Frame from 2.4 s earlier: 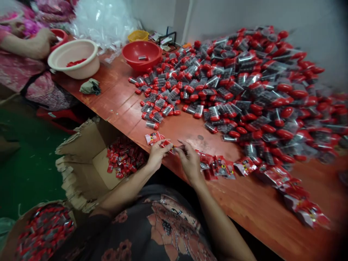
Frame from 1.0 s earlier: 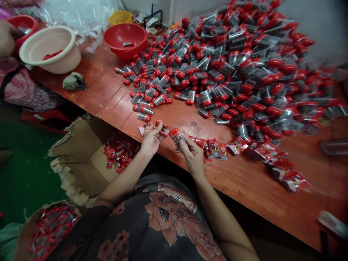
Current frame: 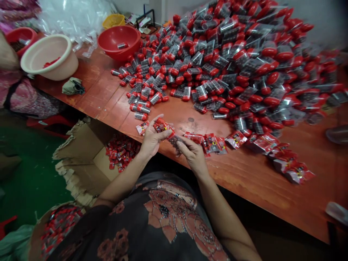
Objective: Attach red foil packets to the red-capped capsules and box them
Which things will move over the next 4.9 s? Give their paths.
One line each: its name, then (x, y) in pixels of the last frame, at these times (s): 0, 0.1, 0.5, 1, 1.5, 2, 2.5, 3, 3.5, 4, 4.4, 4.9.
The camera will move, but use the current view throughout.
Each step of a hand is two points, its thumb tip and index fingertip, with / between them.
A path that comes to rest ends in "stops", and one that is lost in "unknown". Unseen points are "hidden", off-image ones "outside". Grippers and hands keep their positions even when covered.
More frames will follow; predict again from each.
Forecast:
red foil packet: (162, 127) (162, 127) (163, 129) (171, 127) (169, 127) (168, 129) (172, 126) (171, 127) (168, 127) (170, 129) (170, 130) (174, 136)
red-capped capsule: (174, 140) (174, 139) (174, 141) (178, 134) (179, 139) (180, 141) (179, 139) (178, 141) (176, 141) (174, 143) (174, 145) (173, 151)
left hand: (172, 131)/(163, 114) (173, 132)/(163, 114) (175, 138)/(164, 114) (173, 132)/(171, 126) (177, 137)/(173, 132) (179, 141)/(174, 129) (175, 134)/(175, 135) (178, 136)/(178, 132) (177, 134)/(172, 123) (180, 138)/(177, 126) (176, 136)/(175, 131) (179, 140)/(180, 138)
right hand: (178, 143)/(173, 136) (178, 143)/(173, 137) (179, 145)/(175, 138) (182, 147)/(185, 136) (182, 146)/(185, 136) (179, 149)/(182, 140) (180, 145)/(184, 137) (174, 147)/(179, 136) (182, 145)/(177, 138) (179, 149)/(175, 141) (183, 146)/(180, 138) (181, 151)/(177, 147)

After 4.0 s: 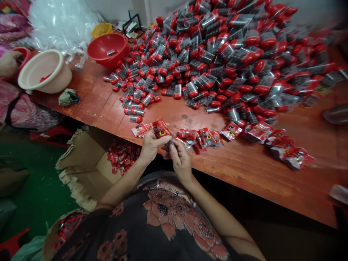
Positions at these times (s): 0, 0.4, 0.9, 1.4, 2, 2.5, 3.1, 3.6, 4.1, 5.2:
red foil packet: (160, 128) (161, 130) (166, 135) (165, 127) (162, 132) (163, 131) (164, 134) (169, 133) (179, 142) hidden
red-capped capsule: (166, 141) (166, 144) (167, 150) (166, 141) (170, 142) (172, 143) (169, 143) (173, 143) (183, 148) hidden
bunch of foil-wrapped capsules: (202, 138) (202, 138) (202, 138) (202, 138) (202, 138) (202, 138) (202, 138) (202, 138) (202, 138) (183, 141)
left hand: (171, 137)/(168, 125) (166, 135)/(167, 130) (170, 139)/(172, 137) (165, 129)/(168, 129) (177, 141)/(170, 126) (175, 138)/(169, 127) (166, 132)/(165, 132) (176, 140)/(171, 136) (183, 143)/(182, 141) (181, 149)/(182, 127)
right hand: (171, 147)/(168, 139) (175, 144)/(171, 136) (174, 149)/(170, 145) (171, 150)/(172, 143) (178, 150)/(177, 141) (178, 152)/(177, 141) (177, 152)/(177, 142) (179, 150)/(179, 140) (188, 151)/(186, 146) (182, 153)/(185, 132)

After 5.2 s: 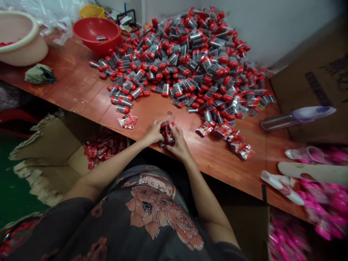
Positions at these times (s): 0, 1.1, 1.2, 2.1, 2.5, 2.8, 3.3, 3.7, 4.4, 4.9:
bunch of foil-wrapped capsules: (168, 133) (87, 148) (90, 148) hidden hidden hidden hidden hidden hidden hidden
red-capped capsule: (123, 109) (123, 109) (123, 109) (123, 109) (168, 117) (173, 123) stops
red foil packet: (127, 121) (127, 121) (127, 121) (143, 131) (147, 133) (152, 135) (150, 132) (150, 132) (140, 125) (140, 125)
stack of red foil packets: hidden hidden hidden hidden hidden hidden (153, 133) (158, 130) (154, 175) (141, 151)
right hand: (166, 144)/(170, 124) (95, 149)/(89, 141) (98, 145)/(91, 141) (139, 137)/(137, 130) (144, 138)/(144, 131) (157, 134)/(154, 128) (152, 129)/(155, 125) (163, 126)/(161, 126) (139, 155)/(139, 158) (144, 146)/(140, 146)

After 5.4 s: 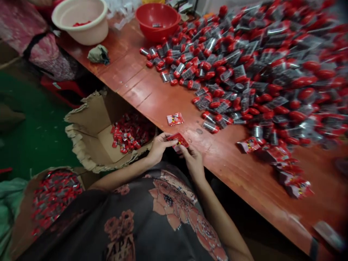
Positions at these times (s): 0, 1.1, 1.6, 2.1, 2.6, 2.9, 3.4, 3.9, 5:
red-capped capsule: (211, 127) (211, 127) (211, 127) (211, 127) (210, 130) (205, 136) stops
stack of red foil packets: (178, 141) (187, 142) (182, 132) (191, 130) (186, 129) (186, 129) (187, 130) (190, 126) (191, 124)
red foil packet: hidden hidden hidden hidden hidden hidden (192, 126) (196, 121) (199, 123)
left hand: (178, 141)/(175, 137) (169, 164)/(171, 157) (193, 130)/(191, 125) (199, 127)/(192, 125) (192, 123)/(189, 122) (192, 122)/(190, 121) (195, 121)/(191, 120) (203, 121)/(194, 119) (205, 124)/(198, 122)
right hand: (181, 146)/(178, 146) (191, 139)/(189, 142) (189, 138)/(188, 136) (208, 129)/(203, 127) (211, 134)/(213, 126) (206, 141)/(211, 129) (203, 141)/(208, 129) (203, 143)/(207, 130) (208, 144)/(209, 132)

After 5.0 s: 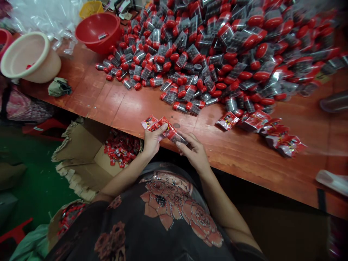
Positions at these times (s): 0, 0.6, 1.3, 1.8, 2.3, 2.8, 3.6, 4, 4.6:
red-capped capsule: (174, 135) (175, 138) (179, 137) (180, 138) (178, 136) (177, 140) (175, 142) (179, 140) (181, 137)
stack of red foil packets: (157, 129) (157, 129) (161, 130) (166, 132) (163, 130) (160, 132) (164, 134) (166, 135) (164, 132)
red foil packet: (163, 125) (163, 126) (170, 125) (174, 126) (173, 124) (169, 128) (174, 126) (175, 126) (174, 130)
left hand: (168, 125)/(163, 124) (174, 134)/(167, 121) (177, 133)/(171, 128) (182, 136)/(176, 130) (176, 128)/(171, 126) (174, 130)/(168, 129) (181, 137)/(175, 133) (182, 136)/(177, 133) (179, 136)/(175, 130)
right hand: (178, 143)/(176, 131) (172, 145)/(175, 129) (176, 143)/(179, 129) (177, 143)/(182, 130) (180, 144)/(178, 138) (178, 147)/(179, 134) (178, 144)/(183, 136) (182, 142)/(187, 137) (180, 143)/(182, 133)

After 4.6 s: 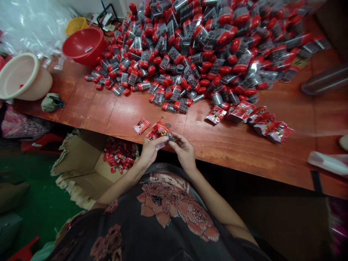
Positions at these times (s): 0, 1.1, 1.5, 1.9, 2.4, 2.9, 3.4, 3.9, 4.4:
red-capped capsule: (169, 136) (190, 135) (194, 131) stops
red-capped capsule: (169, 107) (169, 107) (169, 107) (169, 107) (165, 129) (163, 132) (163, 132) (164, 132) (170, 134)
stack of red foil packets: (153, 134) (156, 136) (159, 132) (152, 130) (151, 134) (149, 133) (144, 128) (145, 130) (150, 131)
red foil packet: (162, 130) (187, 131) (192, 130) stops
red foil packet: hidden hidden hidden hidden hidden (150, 126) (151, 123) (153, 124) (160, 122)
left hand: (167, 136)/(164, 131) (162, 134)/(161, 127) (166, 133)/(163, 131) (156, 124)/(153, 123) (152, 123)/(151, 123) (153, 122)/(150, 122) (159, 127)/(154, 125) (164, 131)/(159, 128) (164, 130)/(160, 127)
right hand: (170, 143)/(171, 133) (193, 136)/(194, 131) (171, 137)/(170, 130) (177, 115)/(175, 109) (167, 135)/(166, 123) (167, 138)/(164, 128) (168, 137)/(167, 128) (167, 140)/(166, 130) (171, 139)/(172, 132)

